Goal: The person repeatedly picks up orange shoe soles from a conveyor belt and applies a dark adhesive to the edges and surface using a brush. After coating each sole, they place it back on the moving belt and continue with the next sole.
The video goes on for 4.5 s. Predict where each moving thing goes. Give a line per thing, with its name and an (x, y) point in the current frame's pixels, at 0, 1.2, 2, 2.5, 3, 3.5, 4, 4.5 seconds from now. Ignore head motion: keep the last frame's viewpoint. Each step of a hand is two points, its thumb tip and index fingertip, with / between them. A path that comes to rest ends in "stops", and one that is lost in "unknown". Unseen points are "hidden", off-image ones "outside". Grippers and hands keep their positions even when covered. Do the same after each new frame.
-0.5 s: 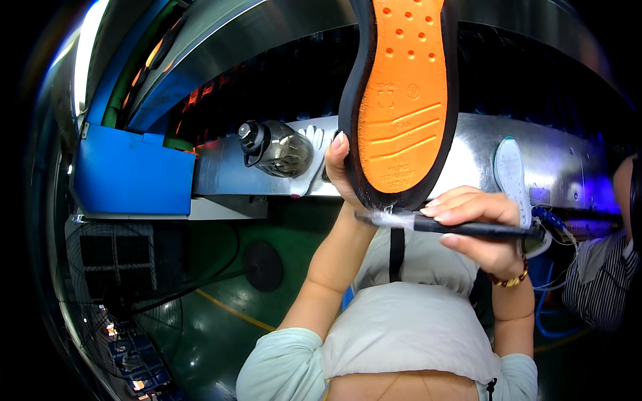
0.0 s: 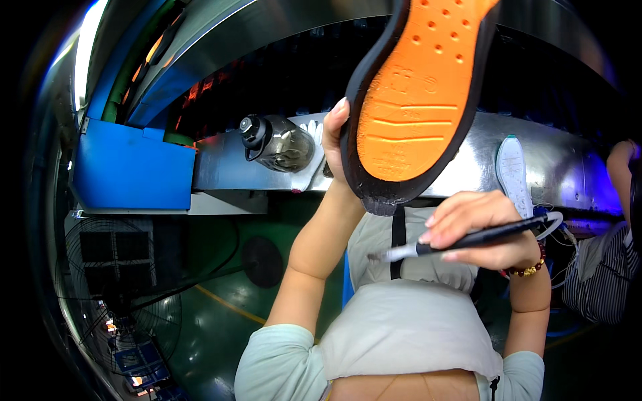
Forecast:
orange shoe sole with black rim: (421, 85) (422, 169) (406, 142) (413, 144) (371, 118) (374, 104) (462, 124) (445, 188)
black glue brush with tube: (461, 241) (514, 222) (457, 214) (482, 192) (483, 222) (489, 196) (473, 218) (502, 234)
left hand: (342, 106)/(376, 94) (349, 128)/(384, 142) (359, 122)/(410, 115) (351, 121)/(402, 101) (302, 113)/(357, 72) (280, 116)/(348, 67) (375, 144)/(426, 139) (417, 163)/(424, 188)
right hand: (454, 247)/(450, 233) (499, 230)/(492, 219) (445, 200)/(444, 196) (464, 191)/(459, 179) (465, 230)/(462, 218) (489, 210)/(485, 191) (468, 230)/(463, 216) (486, 242)/(479, 237)

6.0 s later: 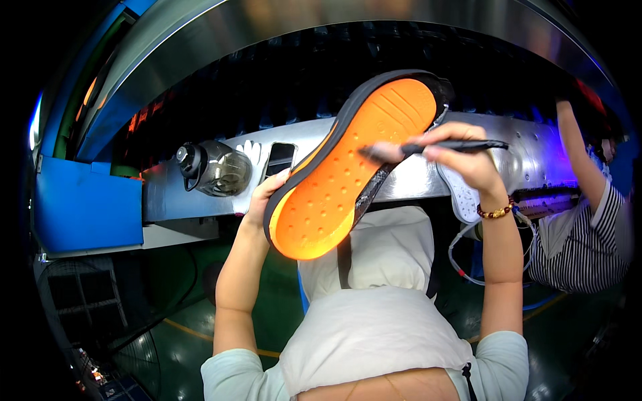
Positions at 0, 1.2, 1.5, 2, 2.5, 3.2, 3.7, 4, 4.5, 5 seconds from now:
orange shoe sole with black rim: (353, 162) (141, 21) stops
orange shoe sole with black rim: hidden outside outside (258, 10) (357, 169) (340, 164) (354, 172) (336, 157) (312, 139) (290, 119)
black glue brush with tube: (435, 147) (452, 162) (458, 164) (473, 150) (421, 156) (415, 211) (411, 157) (412, 168) (428, 214) (427, 221)
left hand: (283, 172)/(312, 165) outside outside (249, 90)/(261, 53) (298, 136)/(354, 119) (273, 144)/(321, 120) (275, 147)/(325, 115) (253, 145)/(302, 106) (218, 136)/(273, 89) (191, 119)/(249, 68)
right hand: (427, 154)/(421, 145) (468, 164)/(463, 155) (459, 170)/(460, 159) (481, 158)/(478, 145) (431, 157)/(424, 142) (402, 214)/(394, 207) (392, 176)/(385, 164) (393, 191)/(389, 177) (415, 222)/(410, 210) (423, 229)/(417, 218)

